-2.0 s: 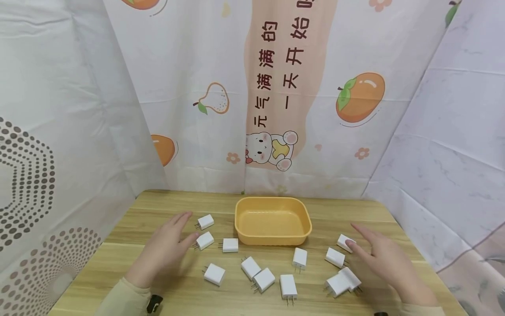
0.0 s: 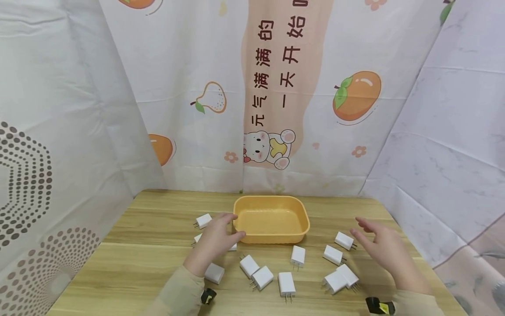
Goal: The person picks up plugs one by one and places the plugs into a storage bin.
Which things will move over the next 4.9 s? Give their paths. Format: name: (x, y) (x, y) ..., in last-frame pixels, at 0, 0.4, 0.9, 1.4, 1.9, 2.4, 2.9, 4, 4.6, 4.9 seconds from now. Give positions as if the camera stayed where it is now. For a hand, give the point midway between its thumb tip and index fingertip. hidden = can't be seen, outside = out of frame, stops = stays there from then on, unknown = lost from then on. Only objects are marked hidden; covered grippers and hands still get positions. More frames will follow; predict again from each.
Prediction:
white USB charger plug: (344, 241) (344, 241) (344, 241) (344, 241) (344, 241) (343, 239) (343, 240) (343, 240) (344, 233) (346, 222)
right hand: (361, 226) (359, 227) (358, 229) (355, 232) (353, 239) (352, 245) (352, 245) (352, 245) (354, 237) (356, 227)

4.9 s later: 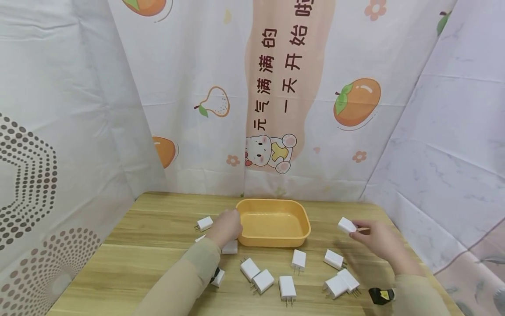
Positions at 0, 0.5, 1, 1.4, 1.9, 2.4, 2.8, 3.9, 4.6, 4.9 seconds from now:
white USB charger plug: (347, 226) (348, 220) (340, 218) (327, 215) (306, 212) (296, 210) (294, 215) hidden (299, 229) (299, 229)
right hand: (357, 230) (357, 225) (349, 222) (335, 219) (315, 216) (305, 214) (303, 219) (301, 223) (303, 222) (309, 220)

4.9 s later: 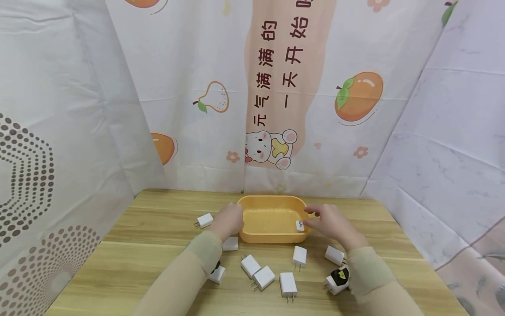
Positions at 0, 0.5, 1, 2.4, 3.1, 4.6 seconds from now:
right hand: (310, 216) (328, 218) (354, 224) (355, 228) (351, 236) (344, 257)

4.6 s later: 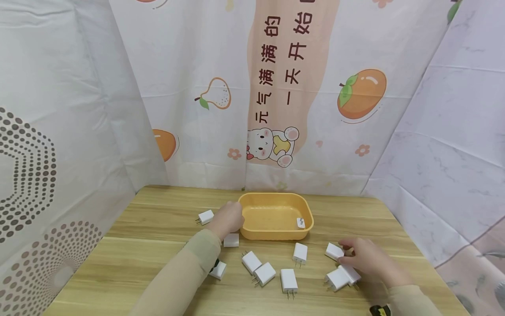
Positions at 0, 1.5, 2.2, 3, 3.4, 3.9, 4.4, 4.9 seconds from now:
white USB charger plug: (335, 252) (334, 250) (335, 249) (333, 246) (335, 238) (343, 229) stops
right hand: (344, 255) (343, 255) (342, 256) (342, 252) (344, 245) (350, 237) stops

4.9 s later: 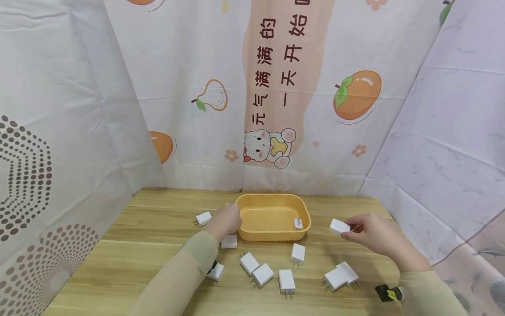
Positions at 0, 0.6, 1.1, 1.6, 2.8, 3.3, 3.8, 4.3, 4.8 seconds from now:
white USB charger plug: (340, 227) (331, 226) (319, 220) (304, 213) (290, 210) (289, 212) (287, 217) (285, 227) (285, 227)
right hand: (348, 234) (340, 232) (327, 225) (311, 217) (297, 214) (296, 217) stops

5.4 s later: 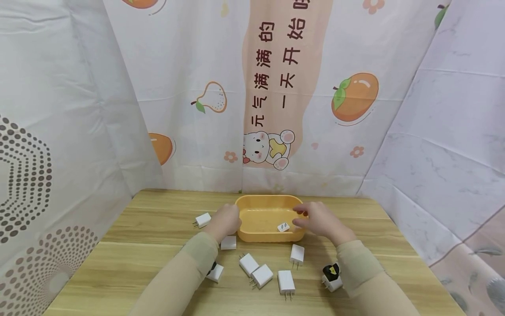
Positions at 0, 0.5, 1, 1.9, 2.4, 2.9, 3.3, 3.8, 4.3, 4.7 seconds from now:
right hand: (298, 218) (313, 213) (333, 216) (352, 223) (353, 225) (356, 230) (358, 237) (353, 250) (353, 266) (354, 277)

